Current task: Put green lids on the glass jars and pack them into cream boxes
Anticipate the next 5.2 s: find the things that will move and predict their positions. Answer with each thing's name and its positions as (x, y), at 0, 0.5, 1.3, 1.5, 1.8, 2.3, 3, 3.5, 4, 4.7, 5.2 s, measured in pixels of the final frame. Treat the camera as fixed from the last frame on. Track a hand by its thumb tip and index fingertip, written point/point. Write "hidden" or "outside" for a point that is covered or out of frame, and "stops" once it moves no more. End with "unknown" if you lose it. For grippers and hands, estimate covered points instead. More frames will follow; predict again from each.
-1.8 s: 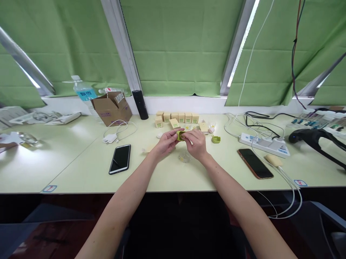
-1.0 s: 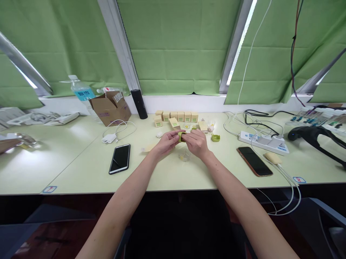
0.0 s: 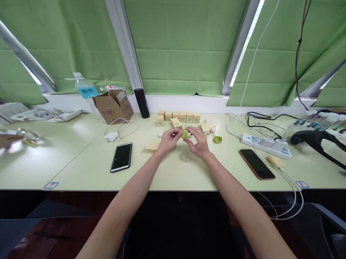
small round white insert: (160, 135) (160, 135) (160, 135) (160, 135) (160, 135) (160, 135) (160, 135) (160, 135) (162, 134) (181, 129) (186, 131)
left hand: (184, 133)/(181, 135) (184, 134)/(181, 137) (179, 128)/(179, 130) (181, 130)/(184, 130) (181, 132)/(182, 136) (180, 133)/(182, 136) (181, 133)/(184, 135) (179, 129)/(183, 130) (164, 136)/(162, 133) (184, 127)/(187, 129) (191, 135)/(185, 129)
right hand: (185, 139)/(184, 129) (185, 138)/(184, 129) (186, 137)/(187, 127) (186, 138)/(186, 132) (185, 139)/(181, 135) (185, 139)/(179, 136) (185, 139)/(180, 137) (185, 138)/(186, 132) (186, 137)/(188, 126) stops

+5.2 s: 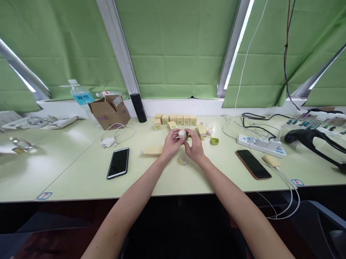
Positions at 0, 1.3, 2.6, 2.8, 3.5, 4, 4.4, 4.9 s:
green lid: (182, 138) (178, 134) (179, 135) (177, 134) (178, 136) (179, 137) (180, 135) (166, 126)
small round white insert: (182, 134) (185, 135) (183, 137) (181, 135) (182, 137) (182, 138) (183, 137) (169, 128)
left hand: (187, 138)/(181, 132) (180, 140)/(180, 129) (182, 140)/(181, 129) (181, 138)/(181, 129) (184, 138)/(184, 132) (186, 140)/(185, 132) (180, 138)/(186, 131) (168, 129)/(170, 121)
right hand: (185, 140)/(184, 130) (184, 136)/(185, 133) (182, 136)/(180, 135) (182, 140)/(182, 131) (184, 141)/(178, 134) (184, 142)/(177, 134) (182, 141)/(185, 127) (186, 158)/(181, 150)

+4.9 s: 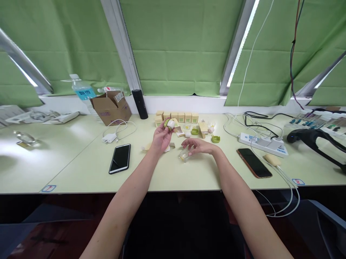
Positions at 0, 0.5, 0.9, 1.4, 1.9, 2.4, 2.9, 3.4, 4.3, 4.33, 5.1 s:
green lid: (168, 123) (176, 127) (183, 133) (184, 134) (184, 137) (184, 138) (186, 136) (186, 135) (185, 135) (185, 135) (183, 143)
small round white insert: (171, 124) (181, 128) (187, 134) hidden hidden hidden hidden hidden hidden hidden hidden
clear glass jar: (184, 155) (188, 135) (189, 137) (189, 136) (188, 138) (188, 139) (187, 136) (187, 135) (185, 137) (185, 137) (183, 146)
cream box: (149, 147) (149, 147) (149, 147) (149, 147) (149, 147) (149, 147) (149, 147) (149, 147) (149, 147) (149, 147) (162, 147)
left hand: (170, 125)/(171, 118) (179, 132)/(178, 121) (184, 137)/(186, 127) (184, 140)/(188, 129) (185, 143)/(188, 132) (185, 144)/(188, 133) (183, 139)/(183, 126) (184, 138)/(184, 129) (183, 138)/(181, 134) (183, 137)/(181, 134) (161, 150)/(160, 144)
right hand: (187, 155)/(182, 147) (189, 141)/(185, 133) (189, 139)/(185, 134) (189, 139)/(185, 134) (189, 140)/(184, 137) (189, 140)/(184, 138) (191, 136)/(184, 135) (191, 135)/(186, 134) (187, 138)/(185, 132) (186, 138)/(185, 132) (182, 147)/(185, 142)

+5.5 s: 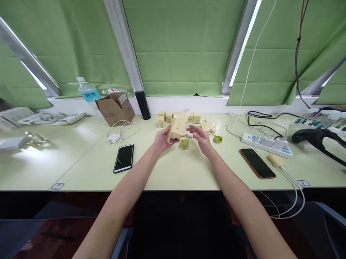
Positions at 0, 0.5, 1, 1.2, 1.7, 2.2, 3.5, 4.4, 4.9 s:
cream box: (178, 127) (190, 132) (183, 129) (182, 129) (184, 130) (186, 131) (186, 131) (184, 130) (184, 129)
left hand: (171, 125)/(177, 127) (184, 132)/(184, 134) (182, 132)/(176, 126) (180, 130)/(176, 123) (182, 137)/(182, 127) (183, 141)/(185, 127) (185, 139)/(184, 126) (181, 133)/(180, 129) (183, 137)/(181, 130)
right hand: (192, 132)/(189, 128) (193, 133)/(189, 128) (185, 136)/(192, 128) (183, 137)/(185, 130) (187, 140)/(188, 127) (186, 135)/(190, 127) stops

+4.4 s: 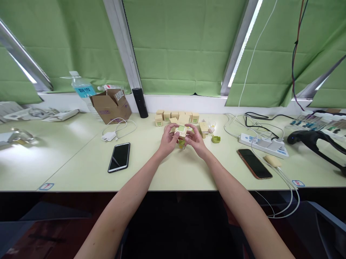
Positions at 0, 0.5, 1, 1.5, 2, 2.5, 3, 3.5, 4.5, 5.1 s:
green lid: (182, 144) (182, 144) (182, 144) (182, 144) (181, 143) (182, 142) (193, 130) (185, 134) (183, 139) (182, 142)
clear glass jar: (181, 147) (181, 147) (181, 147) (181, 147) (181, 146) (182, 145) (192, 133) (184, 138) (183, 142) hidden
cream box: (183, 129) (183, 128) (182, 128) (180, 127) (169, 132) (169, 137) (179, 138) (182, 145) stops
left hand: (180, 132)/(178, 128) (182, 136)/(179, 129) (182, 135)/(179, 130) (181, 136)/(178, 128) (169, 136)/(163, 127) (173, 144)/(165, 128) (177, 142)/(177, 131) (177, 138)/(180, 142) (176, 140)/(181, 131) (176, 140)/(182, 131)
right hand: (184, 138)/(186, 125) (184, 137)/(186, 127) (184, 135)/(186, 128) (181, 138)/(180, 127) (184, 143)/(184, 130) (181, 147)/(182, 140) (189, 134)/(191, 127) (184, 141)/(182, 129) (183, 142)/(181, 138) (183, 141)/(183, 141)

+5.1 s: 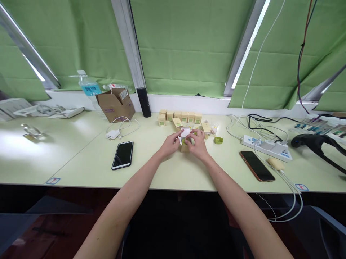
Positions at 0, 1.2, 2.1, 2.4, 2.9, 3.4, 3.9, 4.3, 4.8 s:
cream box: (184, 146) (185, 147) (184, 147) (185, 147) (185, 147) (184, 147) (184, 149) (181, 146) (172, 134)
left hand: (179, 139)/(184, 131) (185, 140)/(180, 130) (181, 141)/(182, 141) (180, 144)/(181, 144) (181, 144)/(180, 148) (174, 142)/(180, 133) (184, 146)/(184, 135) (180, 148)/(180, 134) (169, 142)/(170, 140)
right hand: (186, 141)/(186, 141) (187, 140)/(189, 132) (188, 141)/(188, 141) (188, 144)/(188, 145) (186, 143)/(190, 148) (192, 134)/(193, 140) (194, 134)/(194, 140) (191, 140)/(190, 143) (190, 140)/(190, 143)

